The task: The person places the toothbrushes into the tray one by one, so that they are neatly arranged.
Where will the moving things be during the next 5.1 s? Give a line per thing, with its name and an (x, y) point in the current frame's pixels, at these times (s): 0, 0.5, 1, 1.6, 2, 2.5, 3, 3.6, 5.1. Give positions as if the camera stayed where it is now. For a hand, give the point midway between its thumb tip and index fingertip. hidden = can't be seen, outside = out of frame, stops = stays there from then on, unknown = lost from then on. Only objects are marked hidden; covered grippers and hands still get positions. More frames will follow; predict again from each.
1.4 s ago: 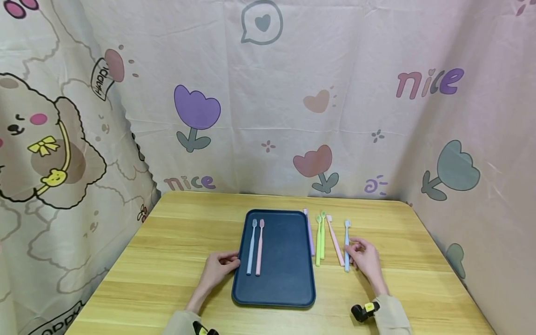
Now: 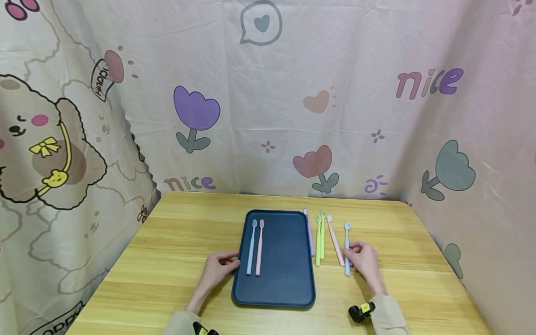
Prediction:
light blue toothbrush: (347, 248) (347, 249) (349, 249) (349, 247) (349, 243) (341, 240) (324, 238) (303, 238) (272, 244)
right hand: (343, 251) (344, 252) (346, 251) (346, 247) (344, 246) (335, 243) (318, 244) (296, 244) (264, 247)

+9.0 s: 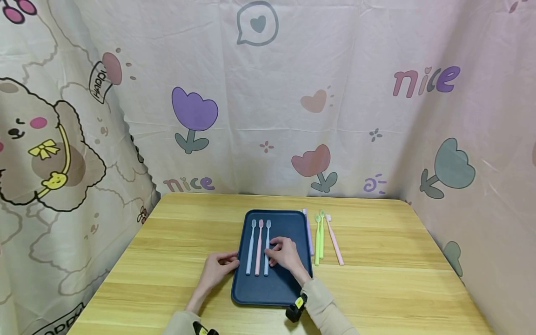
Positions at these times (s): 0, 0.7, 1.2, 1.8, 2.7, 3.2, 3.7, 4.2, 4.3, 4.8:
right hand: (261, 249) (260, 249) (262, 247) (296, 240) (338, 241) (335, 243) stops

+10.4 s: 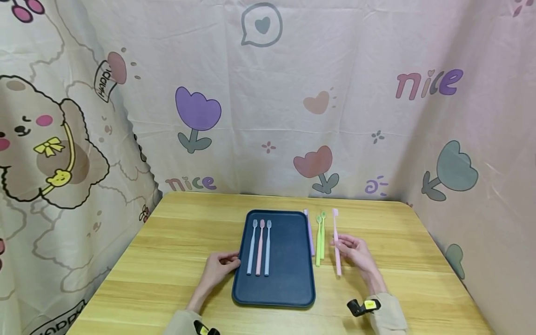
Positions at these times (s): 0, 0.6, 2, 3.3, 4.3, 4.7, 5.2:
pink toothbrush: (337, 242) (315, 241) (281, 248) (276, 248) stops
right hand: (331, 243) (308, 243) (273, 248) (271, 251) stops

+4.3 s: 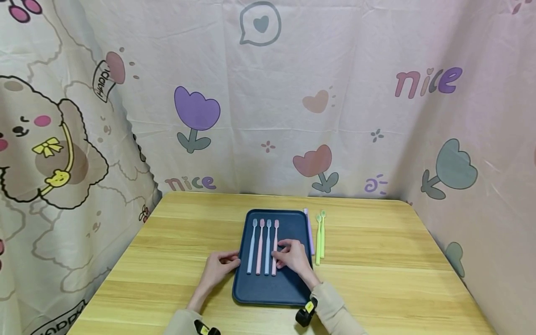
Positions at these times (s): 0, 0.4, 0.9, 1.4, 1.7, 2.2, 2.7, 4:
right hand: (269, 251) (269, 251) (268, 251) (268, 251) (268, 251) (268, 251) (268, 251) (280, 246)

